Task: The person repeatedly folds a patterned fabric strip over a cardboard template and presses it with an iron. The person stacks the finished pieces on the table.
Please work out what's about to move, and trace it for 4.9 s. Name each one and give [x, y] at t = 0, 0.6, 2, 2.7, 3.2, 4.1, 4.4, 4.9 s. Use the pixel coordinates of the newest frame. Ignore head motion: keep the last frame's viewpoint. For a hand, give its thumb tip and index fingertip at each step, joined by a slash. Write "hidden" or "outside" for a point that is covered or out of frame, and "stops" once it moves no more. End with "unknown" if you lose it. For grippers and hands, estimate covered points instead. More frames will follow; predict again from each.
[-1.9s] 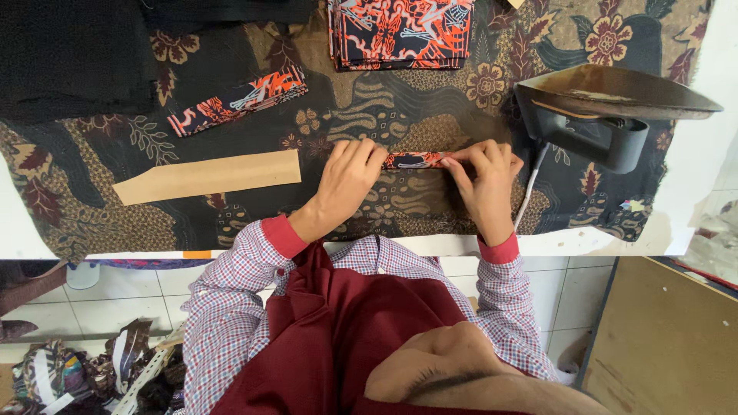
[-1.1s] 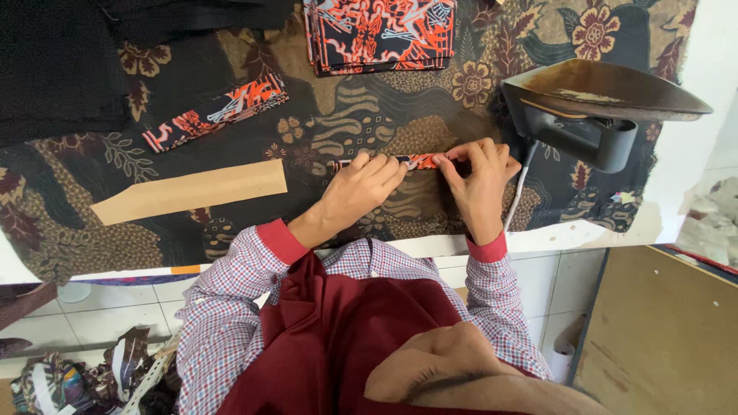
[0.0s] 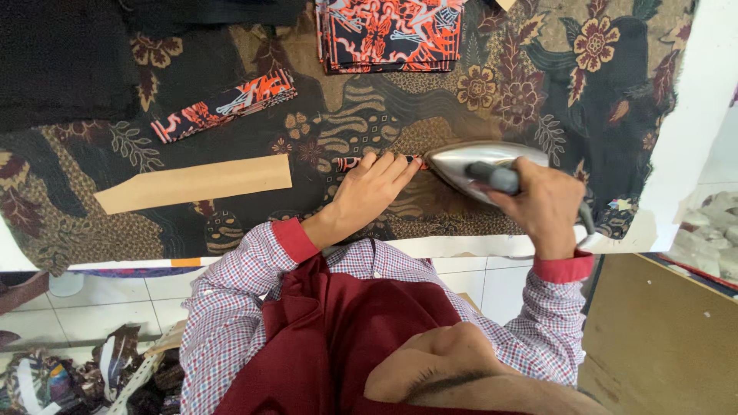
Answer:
grey electric iron: [490, 171] [462, 171] [472, 162] [607, 93] stops
orange and black patterned fabric strip: [392, 163] [392, 163] [392, 163] [387, 165] [286, 144] [221, 123] stops
left hand: [392, 181]/[414, 156] [363, 171]/[352, 161] [356, 162]/[353, 153] [353, 159]/[354, 155] [228, 151]/[225, 147] [332, 86]/[336, 66] [357, 48]/[360, 41] [361, 20]/[365, 15]
right hand: [483, 189]/[511, 177] [446, 188]/[477, 174] [458, 164]/[491, 150] [508, 147]/[517, 141] [354, 123]/[346, 113] [422, 49]/[418, 29] [435, 64]/[436, 39] [422, 68]/[436, 33]

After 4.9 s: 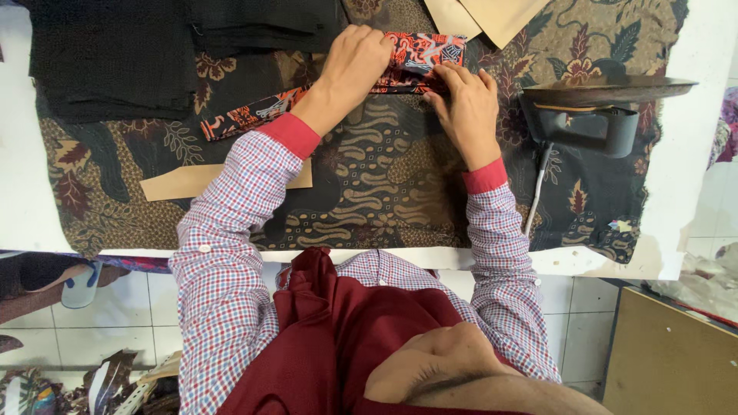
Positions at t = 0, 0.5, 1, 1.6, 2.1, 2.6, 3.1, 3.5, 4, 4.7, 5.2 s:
tan cardboard template: [217, 181] [217, 181] [217, 181] [217, 181] [235, 189] [380, 193] [383, 189] [384, 189] [386, 190] stops
orange and black patterned fabric strip: [411, 55] [412, 57] [410, 57] [397, 157] [402, 185] [404, 172] [404, 172] [404, 172] [404, 172] [412, 169] [413, 168]
left hand: [379, 54]/[382, 50] [378, 59]/[386, 52] [389, 61]/[384, 55] [373, 181]/[372, 169] [272, 183]/[268, 171] [358, 187]/[364, 174] [340, 179]/[341, 167] [343, 180]/[348, 175] [382, 208]/[386, 200] [394, 205]/[389, 195] [381, 193]/[397, 175]
right hand: [427, 93]/[439, 66] [427, 93]/[438, 68] [429, 72]/[436, 68] [445, 176]/[441, 165] [425, 213]/[433, 195] [448, 199]/[449, 193] [451, 189]/[474, 178] [451, 189]/[471, 183] [433, 209]/[438, 197] [439, 204]/[444, 198] [439, 200]/[445, 189]

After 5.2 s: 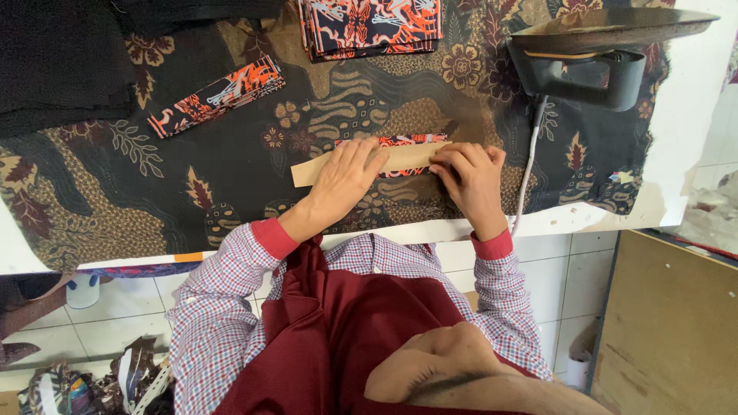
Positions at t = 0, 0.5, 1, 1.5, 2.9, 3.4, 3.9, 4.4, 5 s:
grey electric iron: [590, 56] [590, 56] [590, 56] [585, 57] [423, 129] [432, 184] [391, 180] [573, 90] [575, 91]
tan cardboard template: [381, 159] [381, 159] [381, 159] [381, 159] [381, 159] [381, 159] [381, 159] [381, 159] [296, 172]
orange and black patterned fabric strip: [395, 143] [397, 152] [400, 152] [395, 152] [378, 152] [378, 152] [378, 152] [378, 152] [391, 158]
left hand: [366, 168]/[381, 147] [368, 165]/[393, 143] [396, 175]/[404, 141] [385, 170]/[403, 143] [355, 181]/[351, 177] [350, 175]/[347, 172] [318, 176]/[315, 152] [322, 173]/[323, 155] [233, 176]/[235, 168]
right hand: [432, 168]/[438, 155] [430, 167]/[424, 135] [433, 170]/[436, 149] [584, 80]/[602, 68] [416, 147]/[444, 130] [420, 201]/[449, 189] [381, 197]/[404, 180] [563, 113]/[575, 107] [436, 172]/[445, 166]

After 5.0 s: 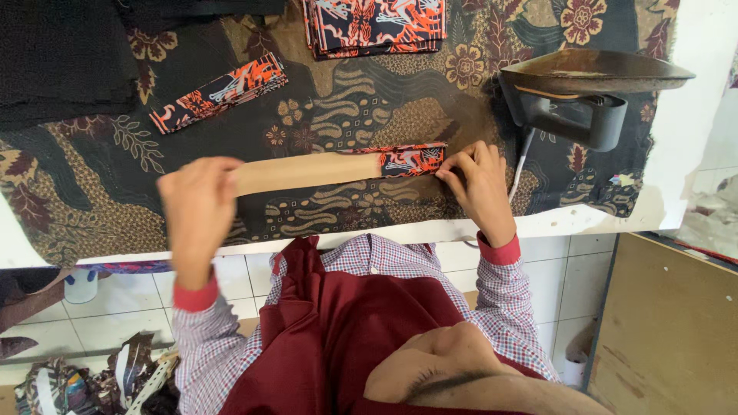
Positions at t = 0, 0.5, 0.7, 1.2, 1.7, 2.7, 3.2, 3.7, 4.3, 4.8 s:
grey electric iron: [579, 96] [579, 96] [579, 96] [579, 96] [579, 96] [579, 96] [493, 154] [469, 165] [467, 168] [399, 167]
tan cardboard template: [297, 172] [225, 187] stops
orange and black patterned fabric strip: [394, 160] [390, 160] [392, 162] [398, 158] [400, 156] [393, 156] [392, 159] [372, 163] stops
left hand: [234, 176]/[236, 168] [366, 196]/[374, 183] [368, 189]/[375, 175] [372, 176]/[376, 165] [371, 163]/[374, 154] [392, 172]/[408, 153] [390, 174]/[409, 155] [360, 171]/[347, 159] [339, 165]/[329, 165] [325, 157]/[321, 150]
right hand: [438, 174]/[447, 168] [431, 186]/[424, 174] [420, 186]/[424, 164] [427, 170]/[429, 154] [438, 159]/[444, 155] [524, 141]/[561, 147] [481, 176]/[520, 164] [452, 182]/[483, 170] [453, 182]/[481, 172] [387, 186]/[414, 173]

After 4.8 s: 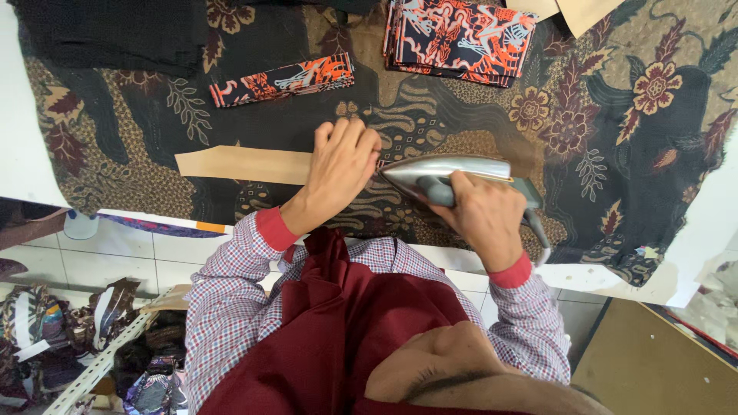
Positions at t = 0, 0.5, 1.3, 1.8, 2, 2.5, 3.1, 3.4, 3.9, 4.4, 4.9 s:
grey electric iron: [447, 184] [464, 186] [677, 146] [681, 176] stops
orange and black patterned fabric strip: [383, 168] [383, 168] [383, 168] [383, 150] [307, 119] [290, 120] stops
orange and black patterned fabric strip: [459, 39] [459, 39] [459, 39] [459, 39] [459, 39] [459, 39] [457, 24] [465, 28] [465, 19] [460, 23] [446, 121]
left hand: [376, 156]/[376, 149] [377, 177]/[393, 163] [396, 165]/[396, 158] [334, 150]/[332, 145] [254, 124]/[242, 117] [250, 111]/[227, 100] [419, 48]/[420, 43] [424, 24]/[425, 25] [434, 11]/[442, 3] [437, 9]/outside [408, 135]/[413, 125]
right hand: [428, 199]/[459, 193] [438, 189]/[476, 189] [631, 177]/[661, 168] [434, 155]/[433, 145] [364, 110]/[377, 92] [412, 79]/[422, 57] [488, 62]/[488, 49] [476, 68]/[492, 48] [480, 54]/[489, 41] [475, 39]/[489, 36] [494, 159]/[490, 145]

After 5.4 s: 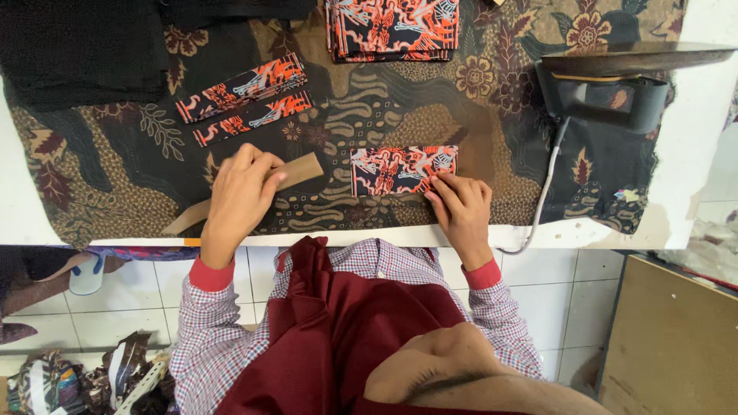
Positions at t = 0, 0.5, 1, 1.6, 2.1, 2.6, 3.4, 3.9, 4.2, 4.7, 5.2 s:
grey electric iron: [615, 83] [615, 83] [615, 83] [615, 83] [615, 83] [615, 83] [615, 83] [615, 83] [615, 83] [602, 88] [459, 176]
tan cardboard template: [244, 191] [385, 179] [382, 172] [390, 172] stops
left hand: [283, 176]/[281, 164] [368, 179]/[374, 164] [337, 168]/[332, 152] [378, 198]/[386, 184] [392, 194]/[387, 182] [383, 186]/[383, 179] [383, 182]/[414, 160] [419, 194]/[425, 157] [417, 188]/[424, 160] [409, 184]/[423, 162] [411, 182]/[422, 160]
right hand: [429, 192]/[432, 175] [454, 181]/[456, 176] [458, 170]/[484, 153] [454, 175]/[453, 166] [442, 189]/[446, 178] [447, 189]/[448, 180] [450, 182]/[445, 160] [447, 181]/[446, 164] [455, 182]/[464, 164] [603, 124]/[627, 111] [463, 185]/[496, 189]

